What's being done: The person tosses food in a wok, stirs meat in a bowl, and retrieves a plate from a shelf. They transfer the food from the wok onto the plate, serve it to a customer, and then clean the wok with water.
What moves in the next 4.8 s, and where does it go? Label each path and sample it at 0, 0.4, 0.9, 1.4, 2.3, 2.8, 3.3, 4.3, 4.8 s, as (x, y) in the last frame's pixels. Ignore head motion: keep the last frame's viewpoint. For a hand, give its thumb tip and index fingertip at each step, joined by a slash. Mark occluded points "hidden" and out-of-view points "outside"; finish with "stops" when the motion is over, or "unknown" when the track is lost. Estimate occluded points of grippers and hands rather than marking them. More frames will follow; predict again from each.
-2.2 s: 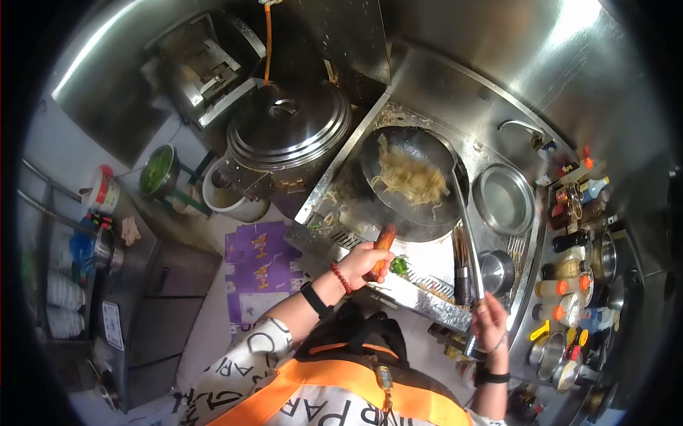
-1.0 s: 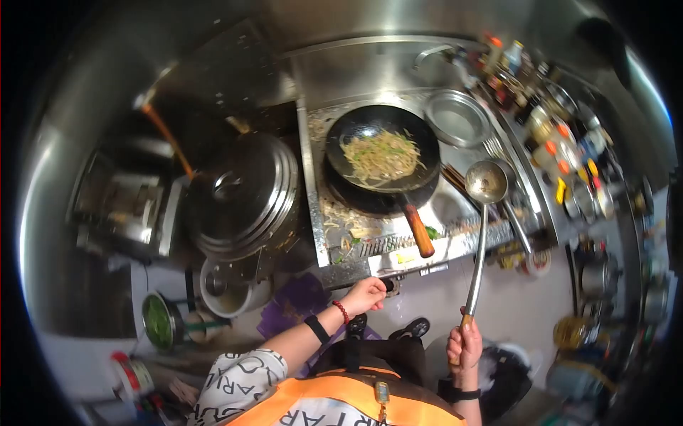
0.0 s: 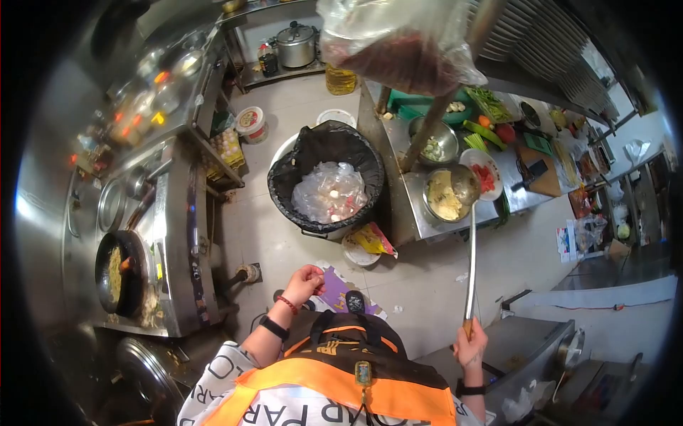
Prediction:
long steel ladle with wooden grip: (472, 240) (459, 250) (456, 246) (466, 253) (126, 230) (111, 254) (122, 246) (108, 229) (128, 233)
left hand: (320, 277)/(322, 274) (319, 283)/(320, 279) (315, 289)/(316, 284) (307, 286)/(308, 282) (183, 310)/(182, 309) (152, 301)/(153, 300) (125, 261)/(126, 260) (125, 265)/(127, 266) (127, 277)/(129, 277)
right hand: (461, 330)/(466, 317) (454, 321)/(454, 314) (451, 317)/(451, 311) (461, 325)/(458, 312) (162, 259)/(163, 250) (122, 231)/(114, 231) (128, 196)/(120, 205) (115, 195)/(109, 199) (136, 179)/(131, 186)

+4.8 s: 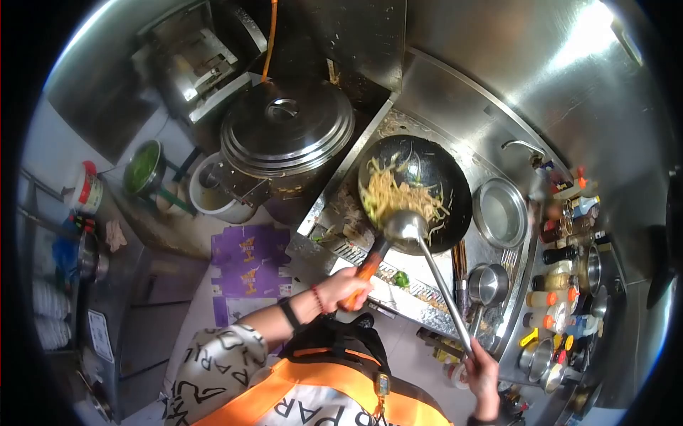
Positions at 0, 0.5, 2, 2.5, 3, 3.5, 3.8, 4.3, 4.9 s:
long steel ladle with wooden grip: (439, 279) (471, 249) (440, 250) (440, 250) (440, 250) (440, 250) (440, 250) (451, 251) (429, 236)
sauce squeeze bottle with orange cap: (539, 321) (539, 321) (554, 255) (524, 192) (533, 247) (533, 329) stops
left hand: (372, 284)/(371, 285) (374, 296)/(372, 297) (318, 275)/(316, 269) (259, 306)/(256, 300) (309, 276)/(305, 267) (349, 281)/(345, 269) (344, 285)/(339, 276) (356, 267)/(359, 270) (397, 264)/(396, 266)
right hand: (468, 360)/(472, 341) (481, 334)/(490, 313) (546, 258)/(559, 241) (522, 189)/(520, 186) (533, 247)/(532, 236) (534, 323)/(539, 326) (503, 311)/(509, 305) (472, 300)/(457, 293) (438, 301)/(437, 292)

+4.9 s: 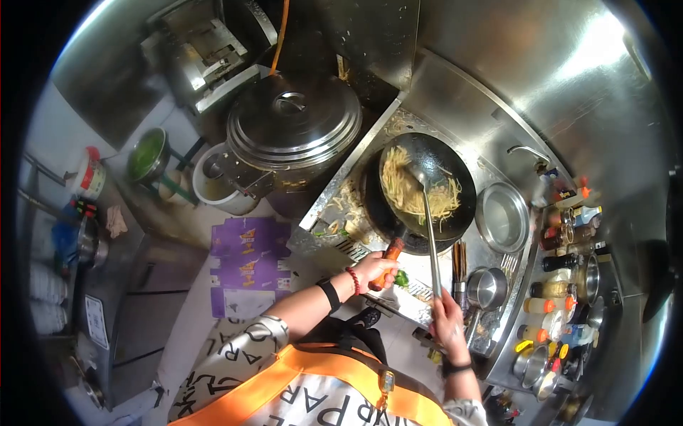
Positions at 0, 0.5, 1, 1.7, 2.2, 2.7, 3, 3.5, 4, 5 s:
black wok with wooden handle: (427, 186) (418, 194) (427, 187) (427, 187) (413, 195) (417, 193) (428, 188) (428, 189) (415, 199) (430, 186)
long steel ladle with wooden grip: (431, 236) (474, 243) (437, 227) (445, 230) (461, 263) (472, 238) (437, 256) (458, 238) (462, 267) (454, 250)
left hand: (398, 263)/(397, 265) (371, 289)/(370, 291) (399, 262)/(395, 263) (397, 261)/(394, 262) (386, 268)/(385, 268) (398, 263)/(393, 265) (399, 265)/(395, 265) (399, 265)/(394, 265) (390, 269)/(386, 269) (396, 264)/(391, 263)
right hand: (438, 302)/(436, 292) (491, 306)/(495, 290) (436, 280)/(434, 276) (440, 278)/(437, 275) (484, 321)/(485, 310) (490, 304)/(492, 291) (459, 323)/(465, 306) (448, 284)/(451, 277) (482, 320)/(487, 305) (452, 305)/(451, 307)

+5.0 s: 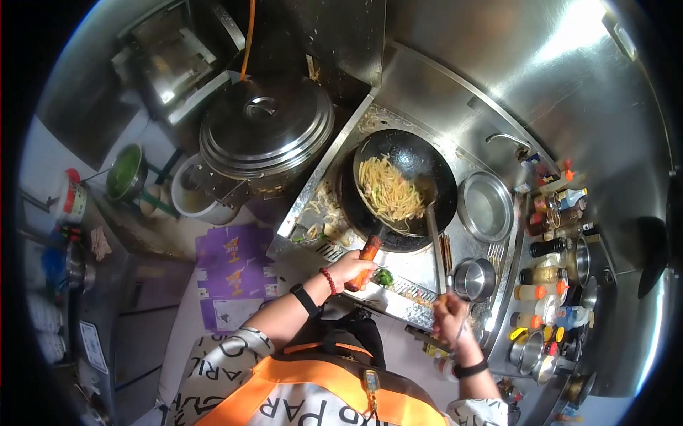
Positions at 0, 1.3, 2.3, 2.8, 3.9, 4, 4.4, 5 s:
black wok with wooden handle: (406, 183) (397, 198) (406, 184) hidden (401, 179) stops
long steel ladle with wooden grip: (435, 247) (446, 243) (455, 268) (419, 246) (432, 228) (436, 234) (443, 229) (437, 232)
right hand: (437, 303)/(437, 305) (471, 294)/(472, 279) (491, 336)/(491, 316) (459, 314)/(464, 293) (434, 297)/(441, 280) (442, 315)/(450, 294) (436, 297)/(445, 281) (443, 301)/(452, 281)

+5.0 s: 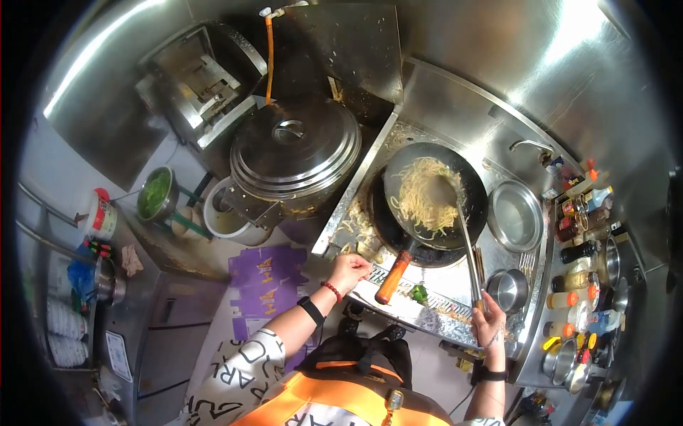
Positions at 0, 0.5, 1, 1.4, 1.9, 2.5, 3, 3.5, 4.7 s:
black wok with wooden handle: (434, 196) (423, 205) (425, 208) (432, 199) (422, 211) (428, 205) (436, 200) stops
long steel ladle with wooden grip: (468, 245) (448, 286) (500, 254) (455, 259) (455, 298) (475, 245) (464, 254) (464, 254) (476, 236)
left hand: (372, 268)/(369, 268) (391, 292)/(389, 290) (386, 305)/(386, 301) (412, 279)/(407, 279) (384, 300)/(381, 299) (414, 278)/(410, 281) (368, 317)/(366, 319) (363, 308)/(368, 309) (401, 268)/(413, 272)
right hand: (476, 312)/(484, 292) (476, 352)/(475, 345) (519, 333)/(527, 310) (458, 317)/(460, 307) (488, 361)/(483, 353) (467, 324)/(478, 308) (460, 354)/(457, 354) (436, 335)/(434, 330) (479, 295)/(489, 275)

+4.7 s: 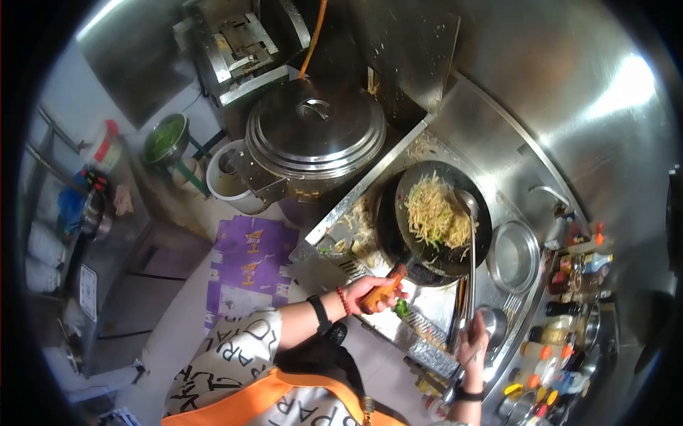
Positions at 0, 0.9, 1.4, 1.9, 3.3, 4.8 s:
black wok with wooden handle: (443, 217) (316, 222) (147, 286) (120, 296) stops
long steel ladle with wooden grip: (472, 266) (361, 284) (193, 296) (142, 284) (82, 263) (128, 292)
left hand: (393, 280)/(403, 287) (282, 377)/(276, 373) (159, 388)/(159, 390) (122, 361)/(123, 362) (110, 352)/(113, 351) (107, 352)/(110, 357)
right hand: (461, 326)/(476, 310) (394, 381)/(386, 372) (175, 355)/(177, 349) (108, 320)/(116, 319) (77, 285)/(77, 283) (84, 301)/(95, 315)

